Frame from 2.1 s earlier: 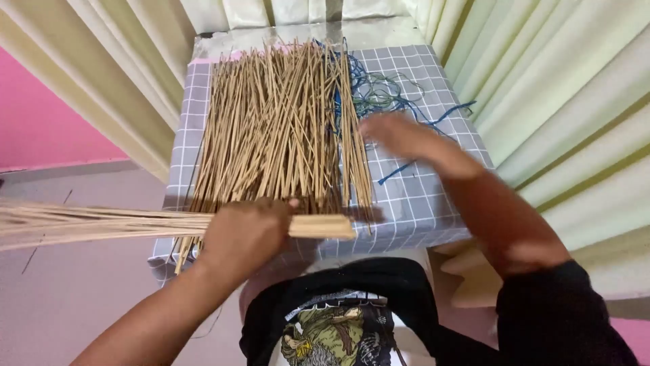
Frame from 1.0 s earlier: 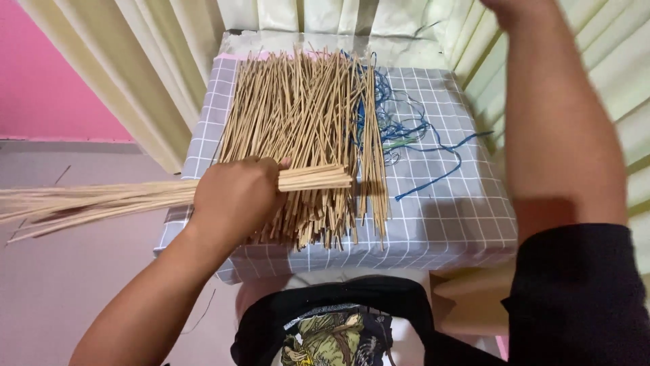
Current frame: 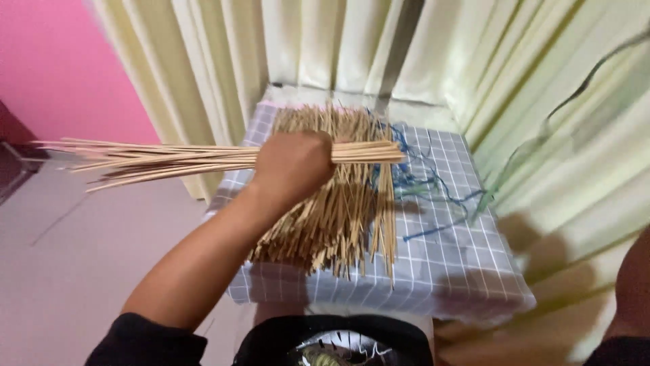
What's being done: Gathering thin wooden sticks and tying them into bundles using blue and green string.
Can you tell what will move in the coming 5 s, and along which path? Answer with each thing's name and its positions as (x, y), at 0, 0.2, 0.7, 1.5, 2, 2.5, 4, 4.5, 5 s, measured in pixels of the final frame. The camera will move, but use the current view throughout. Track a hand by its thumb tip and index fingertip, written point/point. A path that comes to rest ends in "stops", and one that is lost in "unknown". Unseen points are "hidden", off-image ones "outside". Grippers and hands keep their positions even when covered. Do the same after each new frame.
bundle of thin wooden sticks: (223, 157) (245, 154) (270, 168) (291, 169) (267, 177) (287, 206) (250, 202) (254, 205) (279, 230)
green string: (528, 147) (375, 182) (404, 198) (349, 175) (358, 197) (368, 257) (348, 248) (359, 237) (363, 259)
left hand: (321, 159)/(311, 165) (343, 152)/(325, 149) (391, 212)/(358, 118) (393, 180)/(352, 96) (350, 147)/(334, 180) (377, 207)/(378, 173) (347, 205)/(329, 215) (350, 223)/(337, 223) (355, 245)/(344, 244)
right hand: (587, 76)/(584, 65) (424, 96)/(412, 89) (376, 208)/(382, 164) (380, 131)/(381, 125) (395, 310)/(399, 303) (390, 223)/(365, 215) (373, 284)/(379, 281) (393, 255)/(379, 254) (394, 209)/(378, 217)

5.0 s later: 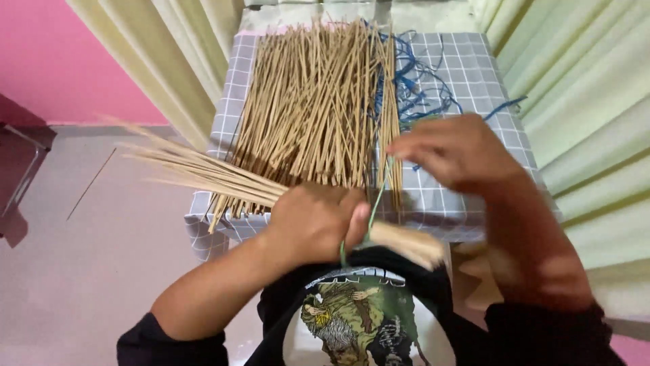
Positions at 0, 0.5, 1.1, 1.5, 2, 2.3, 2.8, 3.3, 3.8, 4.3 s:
bundle of thin wooden sticks: (274, 195) (310, 202) (188, 168) (207, 167) (208, 182) (237, 169) (225, 164) (216, 164) (304, 76) (469, 120)
green string: (370, 222) (358, 240) (271, 155) (327, 179) (340, 177) (374, 227) (375, 212) (380, 187) (424, 228) (432, 234)
left hand: (361, 205)/(350, 202) (360, 206)/(352, 211) (265, 142)/(257, 163) (321, 154)/(307, 170) (332, 161)/(318, 172) (376, 198)/(356, 199) (374, 195)/(353, 194) (365, 164)/(353, 172) (420, 189)/(423, 171) (446, 264)/(455, 213)
right hand: (405, 159)/(387, 169) (323, 180)/(316, 170) (327, 234)/(318, 238) (338, 239)/(324, 223) (352, 224)/(338, 213) (393, 175)/(377, 174) (388, 197)/(379, 198) (375, 202)/(366, 207) (411, 217)/(407, 229) (435, 250)/(419, 247)

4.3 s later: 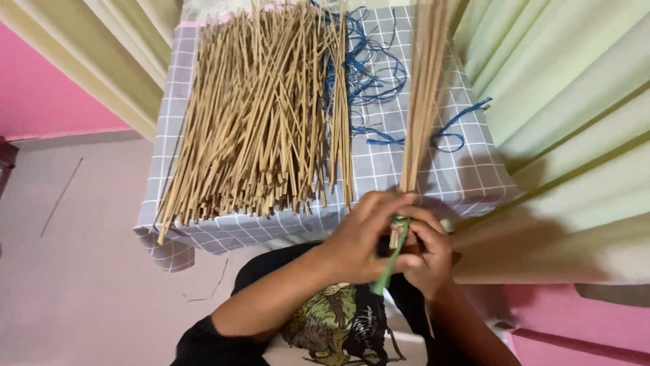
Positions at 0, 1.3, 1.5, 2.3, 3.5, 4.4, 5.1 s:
bundle of thin wooden sticks: (424, 102) (395, 139) (394, 143) (394, 150) (389, 162) (400, 127) (528, 79)
green string: (401, 224) (382, 214) (389, 203) (382, 224) (380, 212) (360, 223) (429, 154)
left hand: (416, 253)/(419, 201) (376, 206)/(385, 205) (385, 209)/(388, 210) (367, 216)/(369, 197) (386, 236)/(393, 226) (362, 259)/(350, 249) (367, 257)/(356, 237)
right hand: (405, 239)/(393, 236) (402, 203)/(402, 186) (392, 206)/(385, 192) (388, 212)/(375, 212) (394, 219)/(384, 206) (368, 233)/(360, 210) (433, 160)/(450, 146)

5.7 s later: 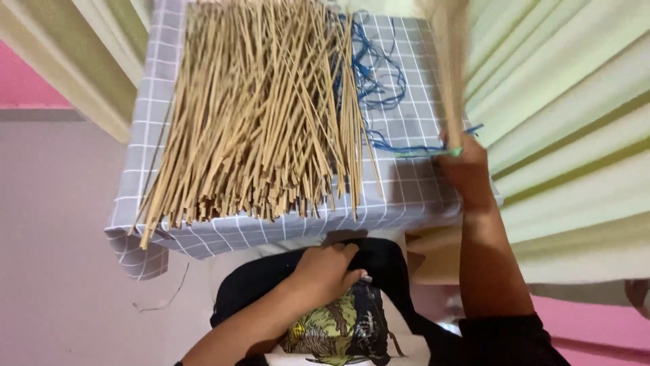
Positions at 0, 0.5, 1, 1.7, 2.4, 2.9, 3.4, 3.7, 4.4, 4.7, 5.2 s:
bundle of thin wooden sticks: (450, 76) (373, 53) (354, 20) (445, 88) (423, 90) stops
green string: (452, 153) (417, 131) (373, 75) (465, 153) (445, 151) stops
tangle of blue strings: (376, 76) (376, 76) (376, 76) (376, 76) (376, 76) (364, 55) (372, 71) stops
bundle of thin wooden sticks: hidden hidden hidden hidden hidden hidden hidden (175, 134) (184, 120) stops
left hand: (360, 271)/(350, 252) (359, 273)/(349, 253) (353, 273)/(346, 254) (359, 276)/(352, 255) (313, 249)/(317, 233) (239, 223)/(233, 209) (158, 139)/(146, 141) (179, 139)/(173, 141) (188, 133)/(180, 133) (186, 126)/(179, 134) (193, 124)/(183, 132)
right hand: (441, 149)/(444, 139) (414, 139)/(410, 131) (362, 80)/(359, 71) (460, 160)/(454, 134) (419, 144)/(427, 117) (358, 104)/(346, 89) (390, 133)/(391, 115) (362, 168)/(364, 149) (367, 158)/(366, 152) stops

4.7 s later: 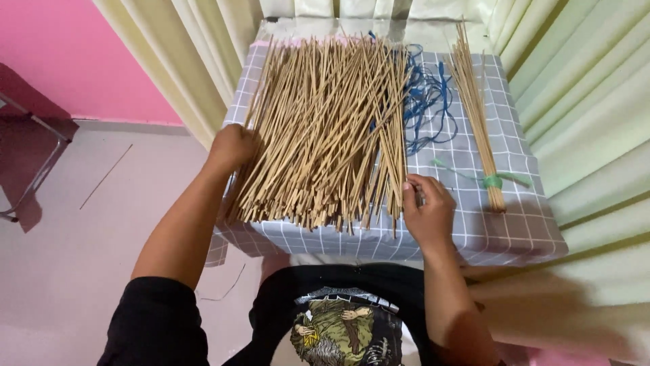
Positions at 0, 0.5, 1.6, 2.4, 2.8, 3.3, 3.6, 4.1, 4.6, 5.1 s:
bundle of thin wooden sticks: (250, 127) (249, 131) (224, 71) (268, 109) (315, 164) (450, 94) (541, 129) (515, 107) (518, 115) (518, 103)
few thin wooden sticks: hidden hidden hidden hidden hidden hidden hidden (254, 141) (252, 132) (222, 85)
left hand: (252, 138)/(246, 144) (258, 137)/(249, 144) (220, 65)/(233, 105) (292, 116)/(309, 152) (339, 185)/(341, 222) (333, 215)/(340, 177) (241, 142)/(237, 142) (255, 146)/(250, 152) (250, 143)/(247, 150) (226, 114)/(230, 129)
right hand: (406, 183)/(407, 177) (406, 187)/(406, 180) (407, 186)/(405, 182) (378, 199)/(368, 176) (337, 246)/(332, 239) (407, 202)/(403, 203) (471, 164)/(464, 167) (457, 176)/(448, 180) (455, 179)/(443, 182) (459, 178)/(449, 180)

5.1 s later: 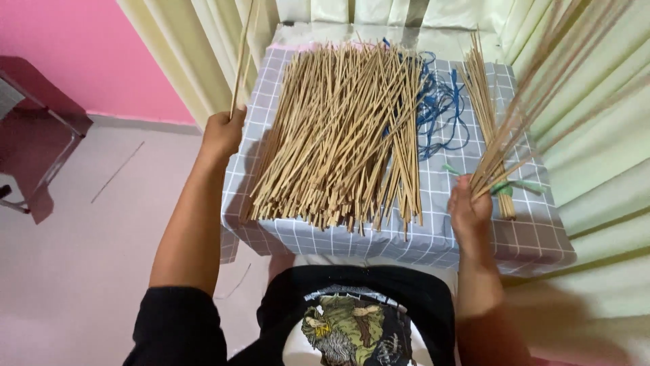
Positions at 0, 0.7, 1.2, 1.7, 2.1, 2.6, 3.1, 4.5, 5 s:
bundle of thin wooden sticks: (526, 107) (337, 94) (246, 127) (203, 174) (208, 156) (207, 130) (209, 126) (210, 132) (206, 150)
few thin wooden sticks: (239, 81) (357, 88) hidden hidden hidden hidden hidden hidden hidden
small handful of thin wooden sticks: hidden hidden hidden hidden hidden (397, 131) (386, 110) hidden hidden
left hand: (241, 110)/(244, 125) (372, 168)/(367, 188) (327, 161)/(334, 194) (263, 177)/(283, 211) (288, 187)/(294, 223) (281, 194)/(274, 218) (281, 190)/(269, 217) (298, 153)/(311, 178) (247, 150)/(275, 176)
right hand: (466, 179)/(456, 181) (370, 219)/(364, 214) (348, 230)/(355, 213) (355, 246)/(355, 223) (349, 253)/(345, 240) (355, 123)/(381, 144) (381, 109)/(382, 121) (355, 218)/(358, 189) (380, 232)/(402, 192)

